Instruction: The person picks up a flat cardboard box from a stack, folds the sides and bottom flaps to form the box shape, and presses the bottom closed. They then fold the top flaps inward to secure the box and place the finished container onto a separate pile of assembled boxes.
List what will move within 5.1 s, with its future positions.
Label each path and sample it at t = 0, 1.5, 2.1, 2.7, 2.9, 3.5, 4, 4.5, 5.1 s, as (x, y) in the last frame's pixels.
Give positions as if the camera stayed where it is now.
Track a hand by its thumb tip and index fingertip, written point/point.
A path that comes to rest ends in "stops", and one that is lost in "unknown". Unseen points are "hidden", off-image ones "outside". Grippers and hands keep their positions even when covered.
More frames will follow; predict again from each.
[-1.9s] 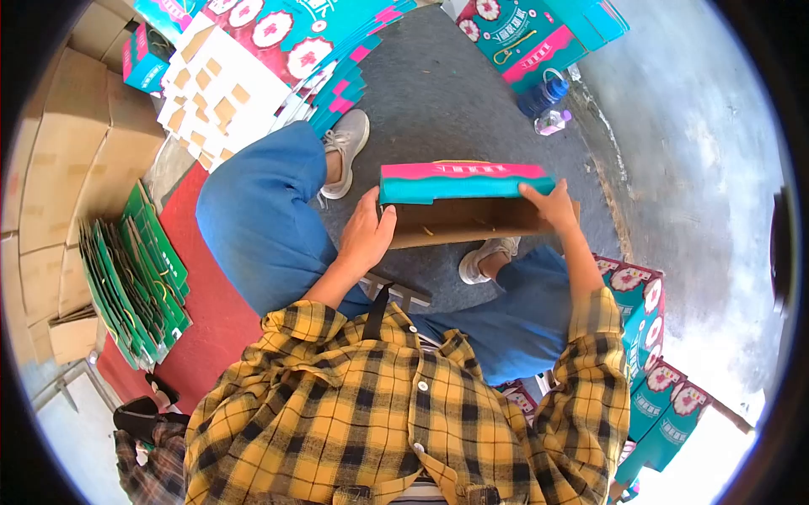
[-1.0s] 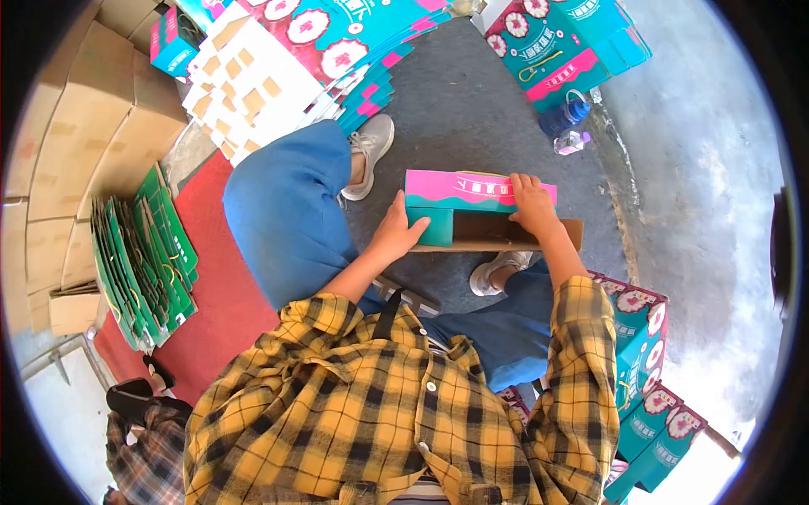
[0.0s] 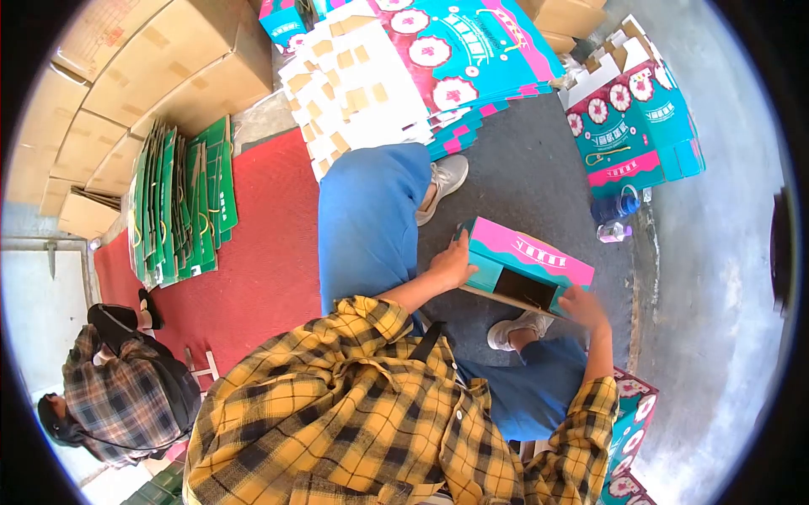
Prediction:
teal and pink cardboard box: (525, 268) (532, 271) (537, 276) (595, 271) (675, 336) (639, 459) (637, 467) (641, 459) (641, 459)
left hand: (473, 267)/(459, 226) (483, 249)/(473, 234) (488, 252)/(469, 227) (516, 249)/(514, 233) (601, 307)/(610, 277) (585, 469)/(625, 453) (601, 467)/(624, 440) (535, 413)/(572, 410) (435, 139)/(441, 139)
right hand: (559, 297)/(567, 294) (568, 314)/(578, 294) (574, 296)/(598, 283) (638, 296)/(657, 291) (676, 404)/(689, 400) outside outside (537, 420)/(542, 401) (612, 312)/(621, 296)

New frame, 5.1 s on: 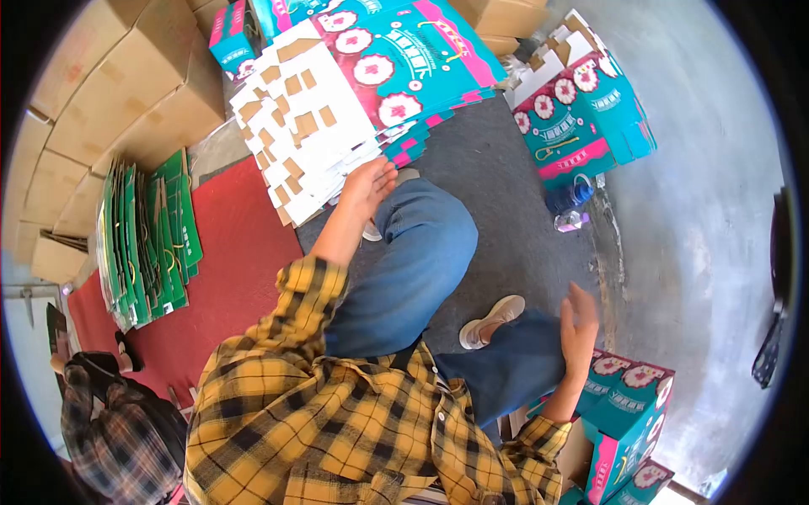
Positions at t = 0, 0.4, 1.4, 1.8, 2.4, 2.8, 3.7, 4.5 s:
teal and pink cardboard box: (379, 73) (378, 69) (539, 151) (544, 264) (546, 240) (516, 309) (514, 294) (512, 270)
left hand: (382, 157)/(388, 156) (369, 120)/(378, 127) (508, 248)/(515, 212) (485, 322)/(498, 301) (495, 285)/(497, 235) (485, 315)/(504, 258) (487, 292)/(498, 268) (448, 297)/(486, 279)
right hand: (572, 298)/(579, 282) (551, 298)/(557, 282) (583, 268)/(585, 246) (572, 252)/(555, 243) (584, 266)/(581, 253) (584, 272)/(581, 269) (557, 263)/(566, 266) (573, 226)/(571, 238)

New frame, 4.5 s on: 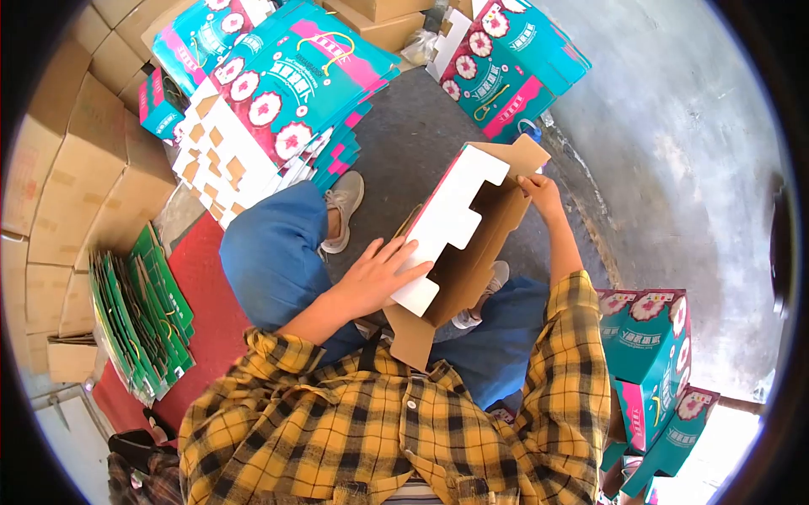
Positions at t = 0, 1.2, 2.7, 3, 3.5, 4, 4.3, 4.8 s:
teal and pink cardboard box: (461, 240) (460, 233) (417, 226) (421, 231) (412, 234) (425, 243) (439, 259) (456, 207)
left hand: (398, 287)/(427, 258) (414, 298)/(416, 272) (409, 275)/(399, 243) (416, 284)/(406, 252) (411, 288)/(400, 252) (335, 235)/(356, 240) (354, 248)/(369, 249) (351, 227)/(360, 221)
right hand: (518, 174)/(521, 186) (520, 178)/(519, 181) (464, 242)/(460, 205) (468, 253)/(457, 219) (469, 241)/(467, 211) (505, 170)/(490, 192) (513, 195)/(499, 205) (547, 214)/(529, 207)

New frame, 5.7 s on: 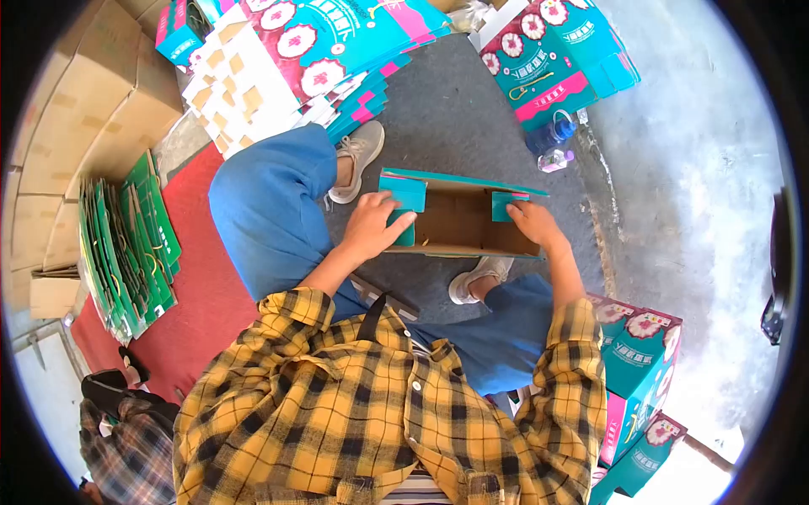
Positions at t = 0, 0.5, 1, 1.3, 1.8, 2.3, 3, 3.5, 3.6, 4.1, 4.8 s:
teal and pink cardboard box: (641, 379) (641, 379) (641, 379) (641, 379) (641, 379) (641, 379) (641, 379) (641, 379) (641, 379) (641, 379) (607, 364)
teal and pink cardboard box: (461, 215) (461, 217) (455, 215) (452, 213) (459, 222) (457, 220) (630, 250) (664, 405) (661, 413) (670, 442) (646, 409)
stack of assembled teal boxes: (604, 326) (604, 326) (604, 326) (604, 326) (604, 326) (604, 326) (604, 326) (604, 326) (604, 326) (604, 326) (567, 325)
left hand: (411, 214)/(398, 197) (416, 221)/(388, 205) (389, 212)/(382, 200) (376, 195)/(374, 187) (399, 227)/(385, 195) (398, 225)/(386, 194) (504, 211)/(493, 172) (645, 394)/(680, 369) (641, 405)/(674, 384) (626, 391)/(660, 368) (559, 330)/(581, 313)
right hand: (511, 203)/(515, 204) (544, 178)/(532, 194) (507, 222)/(523, 183) (502, 221)/(514, 181) (545, 207)/(557, 198) (515, 233)/(534, 226) (656, 309)/(676, 310) (628, 459)/(633, 465) (624, 463)/(627, 471) (615, 444)/(632, 446) (542, 285)/(543, 284)

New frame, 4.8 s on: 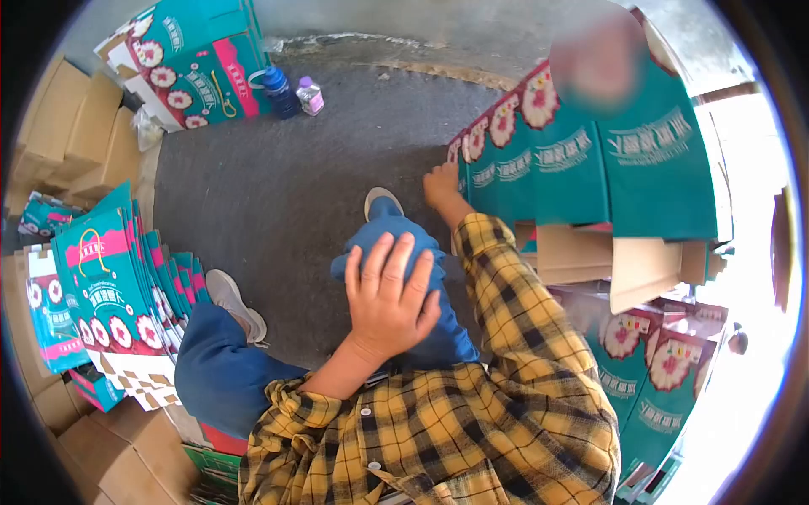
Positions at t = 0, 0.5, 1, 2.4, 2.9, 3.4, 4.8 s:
teal and pink cardboard box: (565, 158) (588, 172) (595, 176) (638, 181) stops
teal and pink cardboard box: (651, 145) (671, 161) (673, 166) (692, 174) (697, 220) stops
stack of assembled teal boxes: (493, 170) (500, 181) (509, 185) (553, 188) (566, 266) stops
left hand: (431, 289)/(427, 251) (439, 278)/(436, 241) (423, 269)/(418, 233) (418, 267)/(412, 237) (381, 323)/(357, 284) (172, 366)/(173, 357) (195, 421)/(159, 420)
right hand: (429, 182)/(431, 177) (461, 198)/(461, 188) (471, 201)/(472, 193) (492, 183)/(498, 177) (310, 257)/(312, 252) (298, 334)/(278, 321) (170, 277)/(172, 252)

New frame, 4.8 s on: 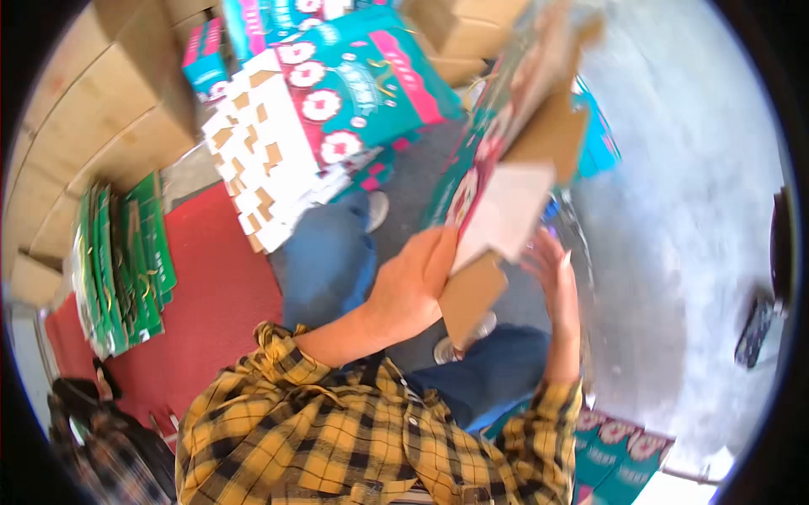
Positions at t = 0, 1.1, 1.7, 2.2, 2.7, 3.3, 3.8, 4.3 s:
teal and pink cardboard box: (506, 170) (503, 230) (486, 275) (483, 296) (483, 294) (491, 285) (491, 288) (486, 294)
left hand: (452, 267)/(455, 227) (466, 307)/(467, 261) (483, 322)/(481, 273) (481, 315)/(488, 289) (485, 316)/(488, 282) (438, 323)/(466, 299) (456, 341)/(486, 307) (453, 347)/(490, 317)
right hand: (565, 247)/(540, 225) (545, 256)/(544, 245) (519, 269)/(510, 264) (519, 275)/(548, 253) (510, 287)/(539, 266) (552, 269)/(549, 269) (556, 257)/(555, 257) (554, 239)/(558, 238)

